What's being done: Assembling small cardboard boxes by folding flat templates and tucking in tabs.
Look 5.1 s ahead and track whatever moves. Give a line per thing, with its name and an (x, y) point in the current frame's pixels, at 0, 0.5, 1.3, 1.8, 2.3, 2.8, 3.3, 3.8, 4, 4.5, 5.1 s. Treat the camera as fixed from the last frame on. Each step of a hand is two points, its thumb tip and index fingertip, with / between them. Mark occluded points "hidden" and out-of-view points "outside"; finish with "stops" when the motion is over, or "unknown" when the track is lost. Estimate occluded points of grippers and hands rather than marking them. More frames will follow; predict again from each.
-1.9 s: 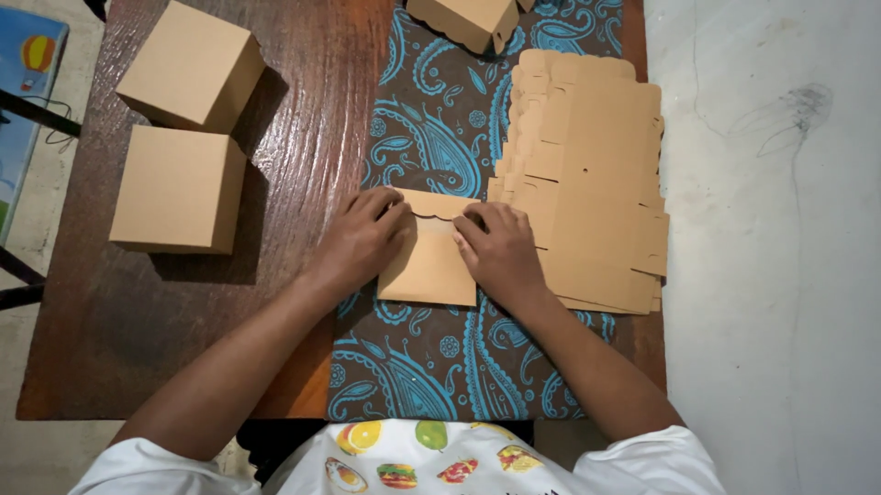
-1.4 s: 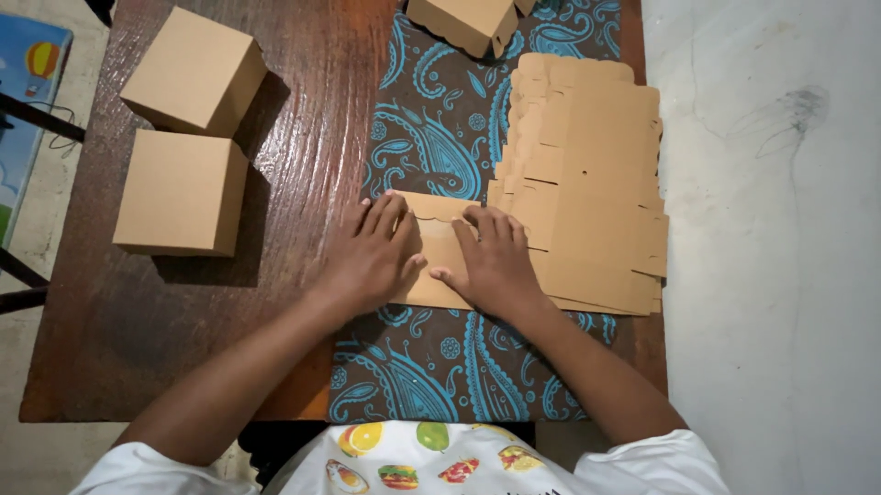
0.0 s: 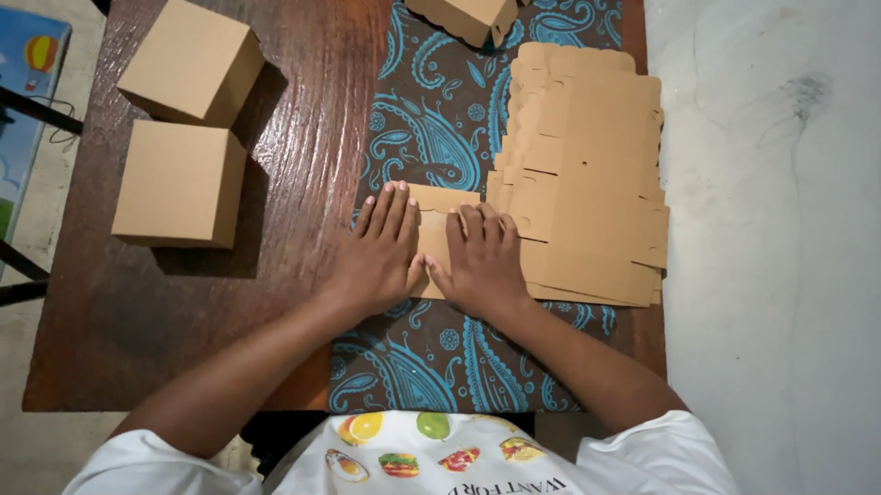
brown cardboard clamshell box template: (432, 243) (437, 243) (434, 242) (434, 242) (431, 243) (427, 243) (429, 247) (432, 246) (427, 272) stops
left hand: (423, 258)/(414, 200) (424, 260)/(434, 214) (423, 256)/(435, 214) (424, 256)/(434, 215) (424, 256)/(433, 214) (412, 248)/(416, 219) (398, 227)/(405, 185) (366, 210)/(399, 214) (389, 245)/(411, 239) (391, 241)/(369, 252) (471, 197)/(448, 202)
right hand: (429, 262)/(453, 217) (432, 261)/(450, 216) (431, 259)/(447, 220) (430, 260)/(445, 222) (428, 259)/(443, 225) (416, 307)/(426, 247) (467, 233)/(468, 219) (499, 263)/(462, 254) (494, 293)/(462, 296) (476, 343)/(440, 333) (466, 192)/(456, 179)

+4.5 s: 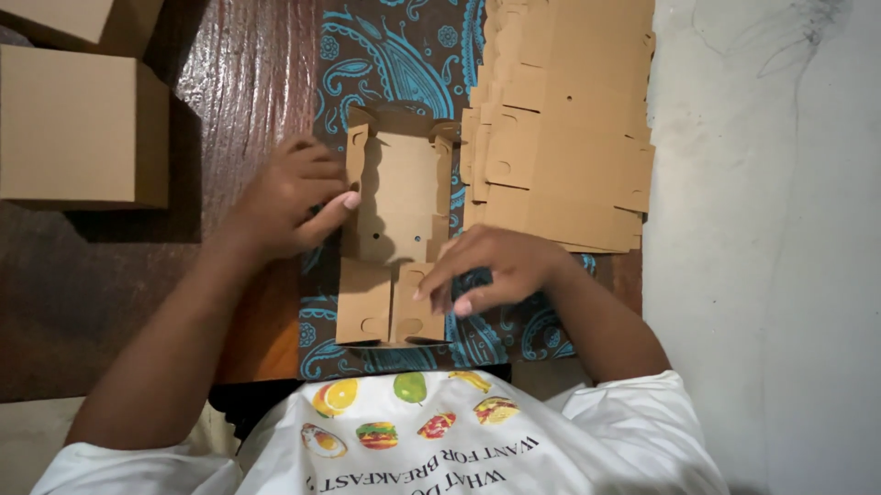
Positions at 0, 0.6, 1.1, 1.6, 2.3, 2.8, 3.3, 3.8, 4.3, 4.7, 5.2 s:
left hand: (354, 197)/(330, 209) (444, 140)/(418, 147) (423, 144)/(409, 161) (438, 125)/(442, 126) (444, 114)/(442, 106) (431, 114)/(439, 88) (451, 125)/(450, 116) (459, 130)/(465, 123) (458, 127)/(462, 122) (461, 127)/(465, 121) (452, 126)/(459, 118)
right hand: (456, 310)/(415, 300) (438, 135)/(426, 120) (465, 120)/(456, 128) (460, 128)/(455, 119) (452, 150)/(441, 119) (473, 143)/(455, 130) (460, 124)/(469, 116) (472, 126)/(478, 118) (470, 121)/(481, 117) (469, 122)/(478, 116) (477, 118)/(466, 111)

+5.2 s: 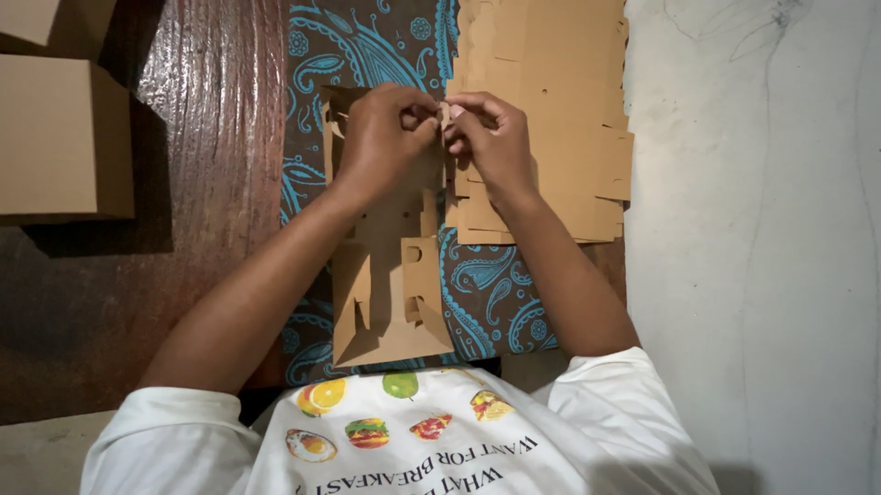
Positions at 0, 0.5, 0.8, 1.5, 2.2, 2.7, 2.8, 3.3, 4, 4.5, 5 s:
brown cardboard clamshell box template: (390, 224) (388, 225) (383, 221) (379, 220) (378, 219) (374, 219) (374, 220) stops
left hand: (428, 120)/(436, 111) (400, 84)/(404, 80) (316, 100)/(321, 95) (332, 116)/(321, 107) (319, 98)/(317, 91) (320, 97)/(311, 82) (320, 97)/(311, 83) (317, 100)/(306, 81) (322, 102)/(307, 87) (309, 98)/(313, 86) (325, 100)/(323, 98)
right hand: (453, 110)/(442, 103) (442, 126)/(439, 105) (416, 120)/(405, 112) (356, 97)/(344, 92) (336, 105)/(331, 108) (327, 109)/(328, 99) (326, 107)/(329, 95) (329, 108)/(328, 100) (325, 114)/(323, 118) (334, 112)/(330, 94) (321, 111)/(326, 94)

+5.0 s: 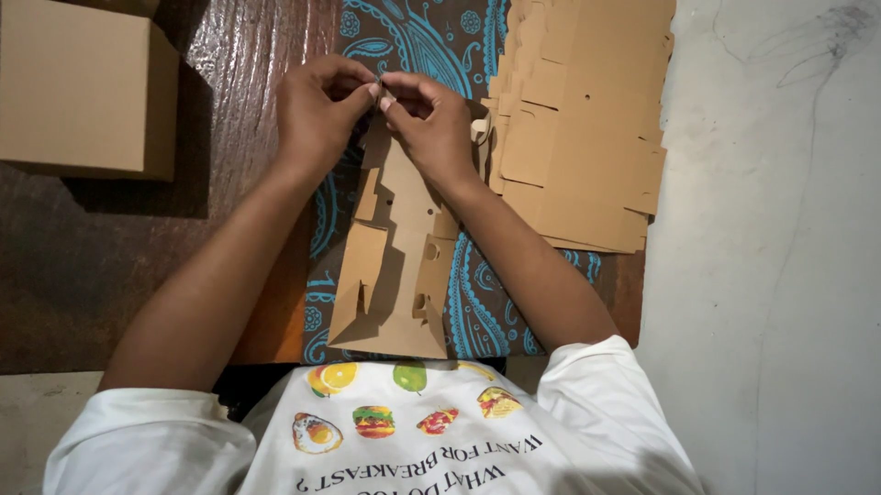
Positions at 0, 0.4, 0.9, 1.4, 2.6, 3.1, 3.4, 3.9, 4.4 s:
brown cardboard clamshell box template: (407, 214) (407, 213) (413, 163) (425, 174) (432, 137) (429, 142) (432, 142) (431, 144) (443, 158)
left hand: (377, 85)/(375, 82) (372, 96)/(372, 82) (413, 72)/(429, 58) (460, 136)/(462, 123) (475, 178)/(488, 152) (480, 224)/(481, 165) (475, 219)/(482, 166) (477, 223)/(489, 168) (415, 170)/(386, 136)
right hand: (374, 95)/(379, 78) (394, 99)/(386, 78) (476, 167)/(462, 145) (468, 186)/(465, 189) (490, 157)/(494, 137) (487, 159)/(496, 133) (496, 156)/(497, 143) (479, 165)/(491, 140) (500, 158)/(502, 137)

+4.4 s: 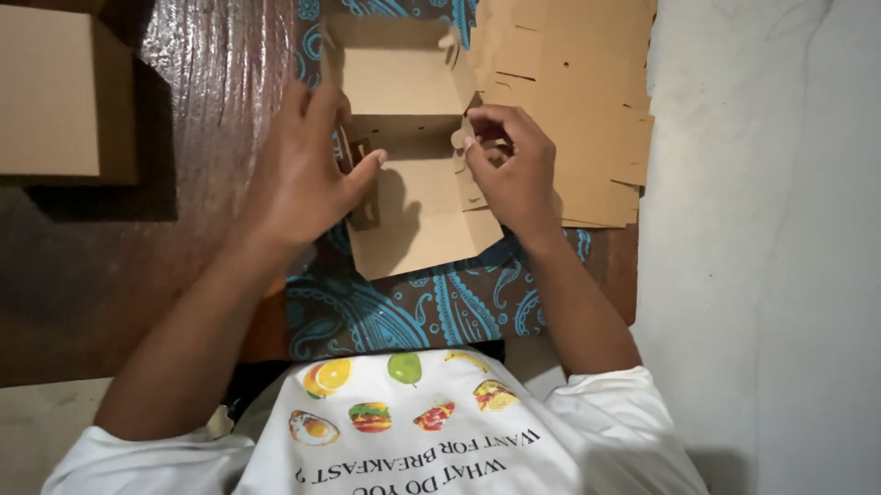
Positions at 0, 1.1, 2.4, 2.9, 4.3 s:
brown cardboard clamshell box template: (409, 142) (395, 136) (400, 126) stops
left hand: (379, 157)/(344, 123) (352, 111)/(331, 120) (338, 109)/(335, 134) (332, 124)/(333, 117) (319, 106)/(322, 104)
right hand: (470, 138)/(469, 116) (315, 231)/(330, 200) (354, 181)/(350, 117) stops

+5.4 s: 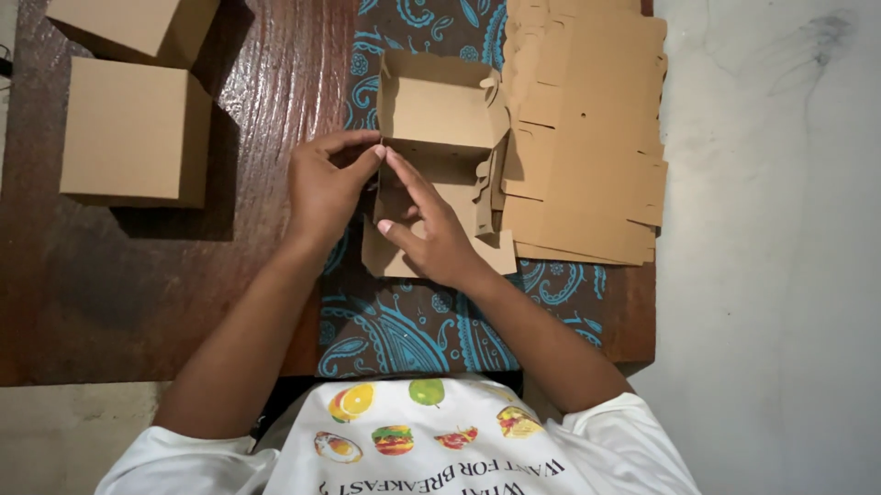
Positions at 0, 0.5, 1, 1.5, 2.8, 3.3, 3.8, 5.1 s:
brown cardboard clamshell box template: (440, 162) (440, 162) (440, 162) (438, 162) (443, 130) (443, 130) (443, 130) (421, 125)
right hand: (380, 224)/(386, 149) (380, 229)/(389, 152) (378, 230)/(388, 151) (377, 234)/(387, 155) (451, 210)/(466, 164) (457, 205)/(472, 161) (563, 171)/(585, 130) (487, 181)/(476, 154)

